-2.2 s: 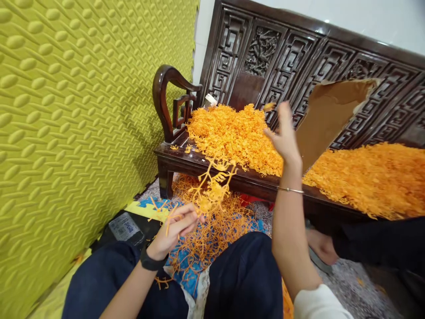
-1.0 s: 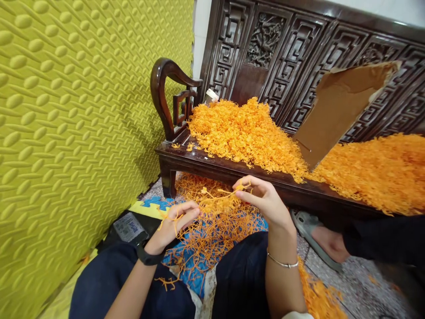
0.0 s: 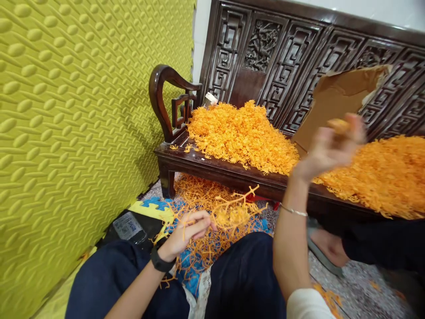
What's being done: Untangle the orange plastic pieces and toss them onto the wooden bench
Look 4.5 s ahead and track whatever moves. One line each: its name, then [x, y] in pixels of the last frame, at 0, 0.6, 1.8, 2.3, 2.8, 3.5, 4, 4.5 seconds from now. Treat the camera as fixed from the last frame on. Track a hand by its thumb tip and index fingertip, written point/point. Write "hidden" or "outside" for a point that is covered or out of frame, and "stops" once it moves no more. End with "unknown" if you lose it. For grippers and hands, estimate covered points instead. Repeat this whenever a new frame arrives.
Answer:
orange plastic branched sprig: [229, 214] [195, 185] [235, 222] [203, 194] [200, 191] [219, 208] [239, 229] [189, 194]
left hand: [211, 220]/[212, 232] [180, 199]/[186, 205] [225, 241]/[224, 261] [191, 204]/[194, 216] [188, 202]/[191, 214] [206, 216]/[207, 229] [220, 243]/[221, 263] [169, 204]/[177, 215]
right hand: [291, 131]/[296, 119] [222, 183]/[217, 177] [321, 186]/[327, 188] unknown

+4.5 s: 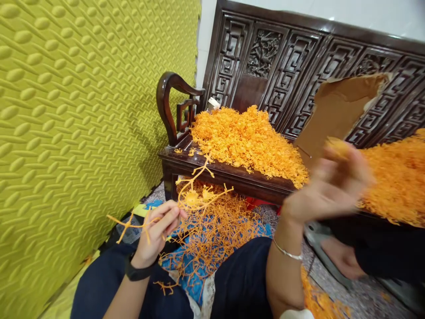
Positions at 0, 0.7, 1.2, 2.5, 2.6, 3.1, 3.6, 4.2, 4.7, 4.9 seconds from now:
orange plastic branched sprig: [196, 197] [195, 198] [200, 202] [196, 192] [197, 193] [207, 197] [215, 201] [227, 216] [194, 190] [192, 189]
left hand: [177, 207]/[184, 218] [182, 206]/[185, 218] [187, 212]/[187, 226] [186, 204]/[189, 217] [186, 203]/[191, 216] [198, 208]/[200, 220] [207, 216]/[208, 230] [213, 227]/[212, 245] [184, 204]/[189, 217] [181, 203]/[186, 216]
right hand: [301, 162]/[288, 152] [218, 199]/[210, 193] [209, 208]/[201, 196] [256, 163]/[268, 144] [240, 173]/[244, 156] [207, 202]/[208, 198] [235, 185]/[233, 187] [310, 184]/[329, 192] [248, 151]/[255, 136] [233, 167]/[236, 157]

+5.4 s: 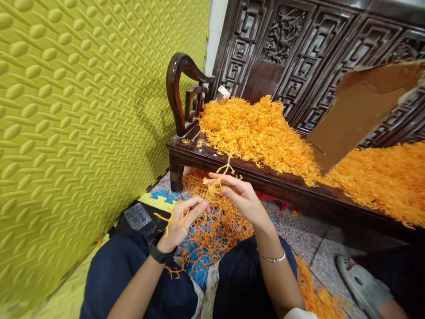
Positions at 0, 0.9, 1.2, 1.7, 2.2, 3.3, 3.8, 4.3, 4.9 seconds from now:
orange plastic branched sprig: [212, 189] [220, 205] [226, 211] [249, 236] [212, 192] [211, 195] [242, 232] [194, 172] [213, 190]
left hand: [206, 203]/[207, 216] [222, 218]/[222, 234] [228, 231]/[228, 246] [237, 268]/[243, 289] [203, 208]/[207, 225] [198, 207]/[200, 220] [234, 235]/[228, 253] [190, 188]/[199, 186] [206, 201]/[204, 208]
right hand: [219, 188]/[210, 178] [263, 179]/[264, 181] [280, 182]/[277, 190] [387, 223]/[388, 233] [286, 99]/[279, 89] [245, 192]/[241, 189] unknown

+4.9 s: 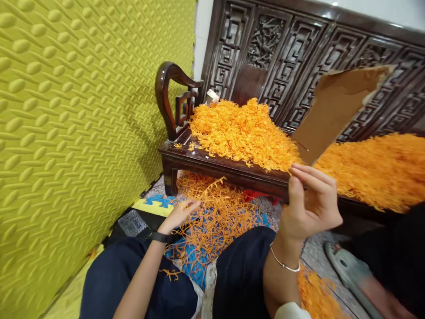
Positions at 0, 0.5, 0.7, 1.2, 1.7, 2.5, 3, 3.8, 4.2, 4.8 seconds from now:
orange plastic branched sprig: hidden hidden hidden [324, 291] [352, 291] hidden outside outside outside outside
right hand: [295, 176]/[295, 169] [335, 261]/[331, 257] [316, 282]/[320, 273] [318, 263]/[319, 259] [376, 270]/[369, 258] unknown

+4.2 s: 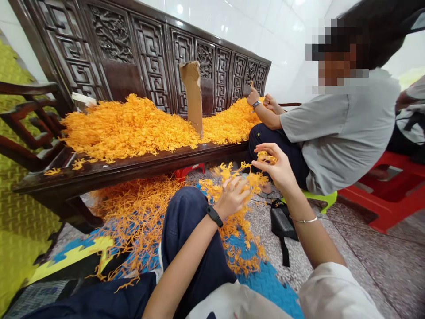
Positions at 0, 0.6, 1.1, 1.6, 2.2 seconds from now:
orange plastic branched sprig: [244, 176] [255, 161] [263, 155] [263, 150] [258, 145]
left hand: [243, 196]/[250, 193] [244, 203]/[251, 200] [245, 202]/[256, 194] [244, 200]/[250, 193] [238, 194]/[244, 186]
right hand: [254, 162]/[258, 149] [266, 156]/[263, 157] [277, 142]/[275, 143] [283, 130]/[282, 130] [274, 120]/[278, 118]

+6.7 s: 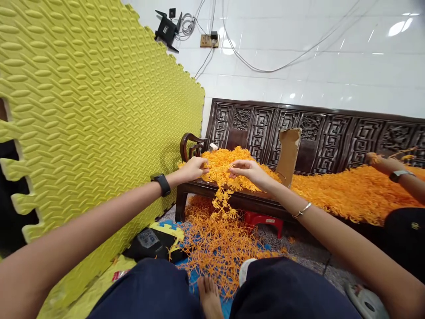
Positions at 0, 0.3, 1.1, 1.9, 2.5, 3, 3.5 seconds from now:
orange plastic branched sprig: [222, 184] [215, 178] [225, 171] [225, 153] [200, 160] [206, 167] [211, 168]
left hand: [209, 170]/[206, 171] [205, 166]/[203, 164] [219, 203]/[219, 202] unknown
right hand: [230, 170]/[231, 169] [220, 161]/[225, 161] [240, 151]/[241, 151] [239, 136]/[239, 139] [208, 159]/[209, 161] [220, 160]/[220, 157] [218, 157]/[219, 161]

